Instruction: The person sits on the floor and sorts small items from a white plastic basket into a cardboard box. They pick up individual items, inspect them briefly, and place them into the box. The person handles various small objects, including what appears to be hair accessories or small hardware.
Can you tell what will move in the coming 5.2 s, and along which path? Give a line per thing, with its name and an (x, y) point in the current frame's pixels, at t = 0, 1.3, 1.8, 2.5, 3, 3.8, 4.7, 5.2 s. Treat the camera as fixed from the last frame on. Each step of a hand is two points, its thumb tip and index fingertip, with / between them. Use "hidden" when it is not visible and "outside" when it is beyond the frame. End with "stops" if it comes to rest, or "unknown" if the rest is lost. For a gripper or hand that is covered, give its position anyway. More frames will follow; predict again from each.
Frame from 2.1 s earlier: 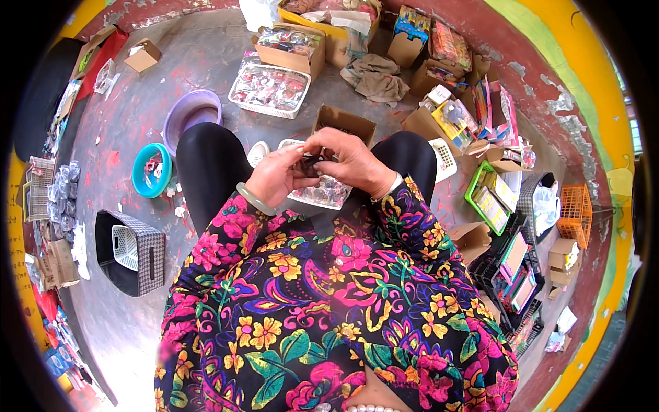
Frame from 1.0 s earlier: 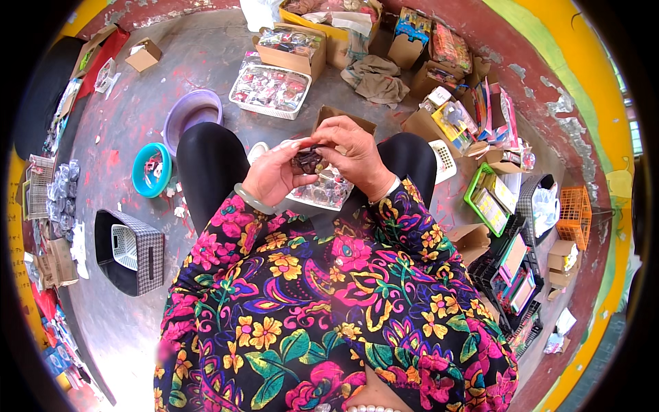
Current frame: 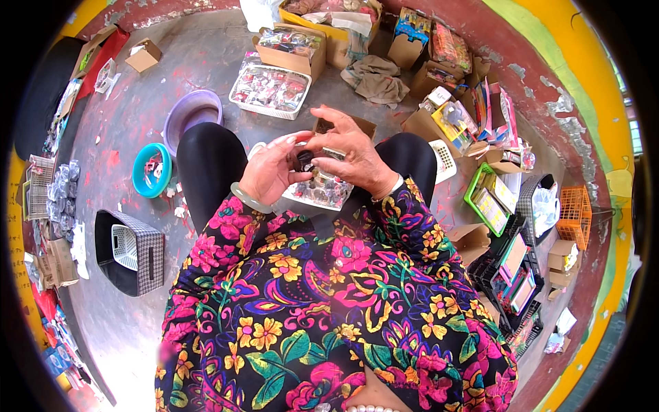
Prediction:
clear bag of dark hair ties: (305, 161) (304, 156) (298, 144) (304, 152) (307, 153) (309, 152) (307, 163) (306, 172)
left hand: (290, 139)/(310, 135) (298, 146)/(306, 142) (288, 137)/(296, 134) (295, 141)/(301, 138) (297, 142)/(307, 140) (295, 141)/(305, 136) (293, 147)/(302, 143) (306, 155)/(317, 152)
right hand: (319, 163)/(311, 146) (322, 135)/(320, 132) (314, 152)/(311, 154) (315, 159)/(311, 153) (325, 134)/(320, 135) (324, 136)/(318, 136) (329, 135)/(325, 135) (311, 153)/(308, 148)

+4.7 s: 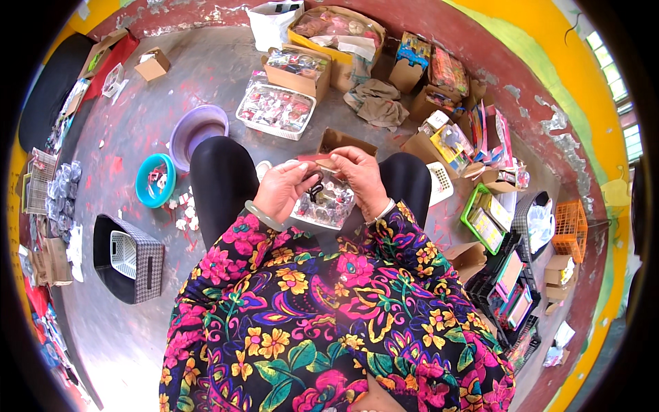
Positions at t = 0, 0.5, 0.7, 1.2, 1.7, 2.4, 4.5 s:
left hand: (301, 166)/(310, 163) (313, 174)/(323, 171) (314, 179)/(324, 175) (317, 184)/(320, 175) (315, 182)/(320, 174) (304, 174)/(314, 171) (299, 171)/(310, 170)
right hand: (335, 156)/(332, 156) (319, 172)/(316, 168) (318, 176)/(319, 174) (318, 181)/(322, 179) (321, 175)/(323, 172) (338, 156)/(335, 157) (434, 243)/(431, 239)

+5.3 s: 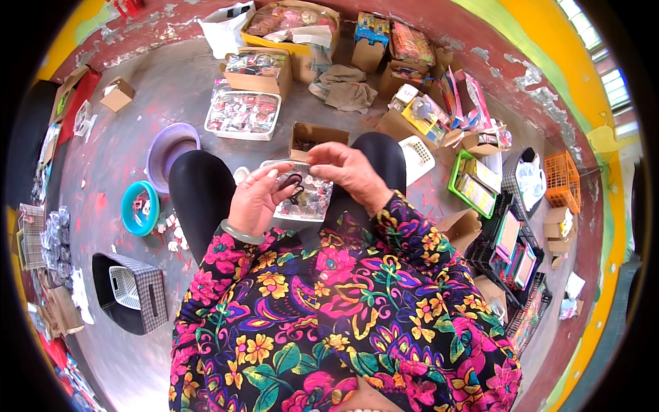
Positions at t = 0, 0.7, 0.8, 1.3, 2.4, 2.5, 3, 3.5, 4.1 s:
left hand: (272, 172)/(284, 166) (283, 178)/(287, 172) (282, 178)/(287, 173) (280, 177)/(287, 171) (268, 175)/(282, 169) (272, 173)/(284, 169) (277, 176)/(285, 174) (284, 177)/(292, 174) (288, 181)/(288, 158)
right hand: (317, 168)/(313, 155) (304, 172)/(301, 172) (304, 171)/(301, 171) (304, 173)/(301, 169) (309, 173)/(301, 173) (309, 174)/(301, 174) (308, 169)/(298, 165) (302, 174)/(300, 174) (307, 175)/(306, 173)

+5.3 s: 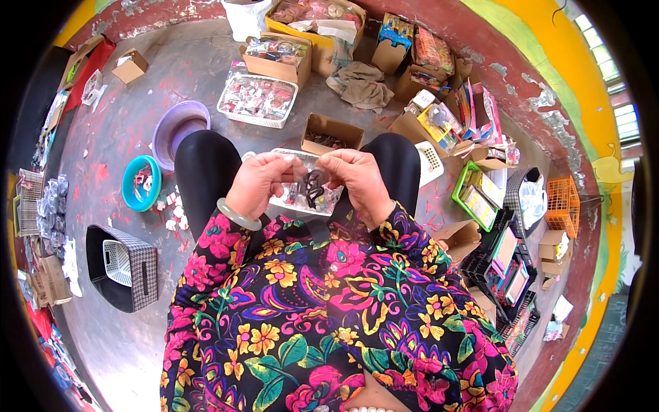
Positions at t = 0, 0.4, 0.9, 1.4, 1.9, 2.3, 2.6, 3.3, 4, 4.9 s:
clear bag of dark hair ties: (312, 184) (309, 177) (298, 163) (303, 152) (307, 165) (308, 166) (304, 163) (301, 173) (315, 172) hidden
left hand: (290, 158)/(296, 165) (300, 160)/(309, 168) (282, 153)/(290, 156) (298, 164)/(302, 162) (304, 178)/(306, 174) (302, 171)/(305, 171) (299, 167)/(302, 169) (254, 146)/(264, 143) (253, 146)/(263, 150) (252, 126)/(261, 142)
right hand: (326, 158)/(321, 164) (328, 153)/(323, 160) (327, 154)/(321, 157) (318, 164)/(314, 164) (321, 159)/(316, 161) (321, 162)/(317, 163) (315, 168)/(312, 167) (314, 167)/(313, 166) (370, 101)/(374, 107) (405, 171)/(417, 169)

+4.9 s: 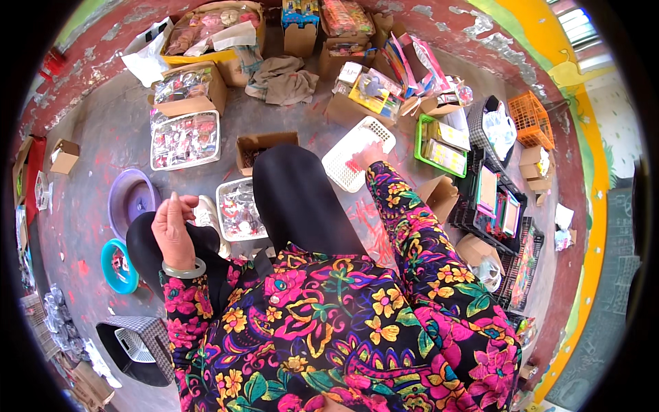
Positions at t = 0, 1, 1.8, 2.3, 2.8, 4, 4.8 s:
empty clear bag with red strip: (353, 166) (353, 166) (349, 162) (364, 146) (359, 121) (237, 234) (238, 235)
left hand: (172, 197)/(187, 208) (184, 193)/(197, 205) (184, 194)/(198, 204) (185, 192)/(199, 204) (191, 192)/(203, 200) (243, 231)/(249, 223) (247, 237)/(251, 220)
right hand: (354, 153)/(367, 145) (352, 150)/(354, 148) (349, 152)/(355, 150) (365, 145)/(365, 143) (368, 119)/(361, 114) (251, 219)/(243, 219) (248, 227)/(221, 191)

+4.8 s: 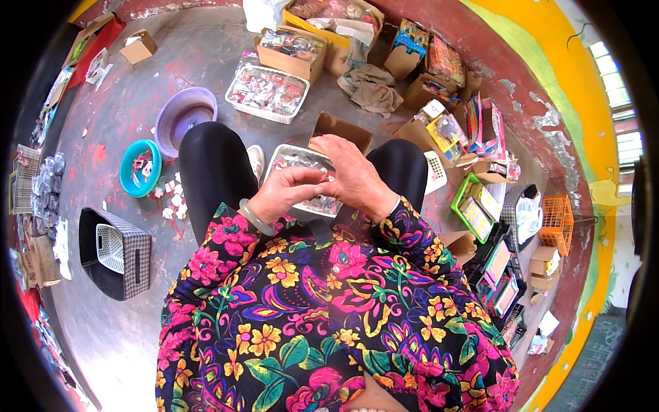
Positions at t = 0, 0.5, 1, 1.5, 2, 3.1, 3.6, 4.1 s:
empty clear bag with red strip: (326, 180) (303, 172) (285, 179) (283, 180) (282, 182) (294, 172) (296, 170) (289, 162)
pink and dark hair ties: hidden hidden hidden hidden hidden (351, 131) (363, 99) (356, 111)
left hand: (321, 190)/(329, 179) (295, 174)/(304, 171) (292, 178)/(295, 172) (278, 172)/(285, 168) (275, 177)/(283, 170) (286, 172)/(294, 168) (290, 164)/(297, 162) (290, 161)/(295, 159)
right hand: (320, 184)/(318, 140) (301, 177)/(303, 137) (301, 178)/(292, 149) (366, 108)/(362, 108) (342, 172)/(339, 163) (353, 131)/(353, 130) (382, 103)/(380, 96) (359, 100)/(352, 110)

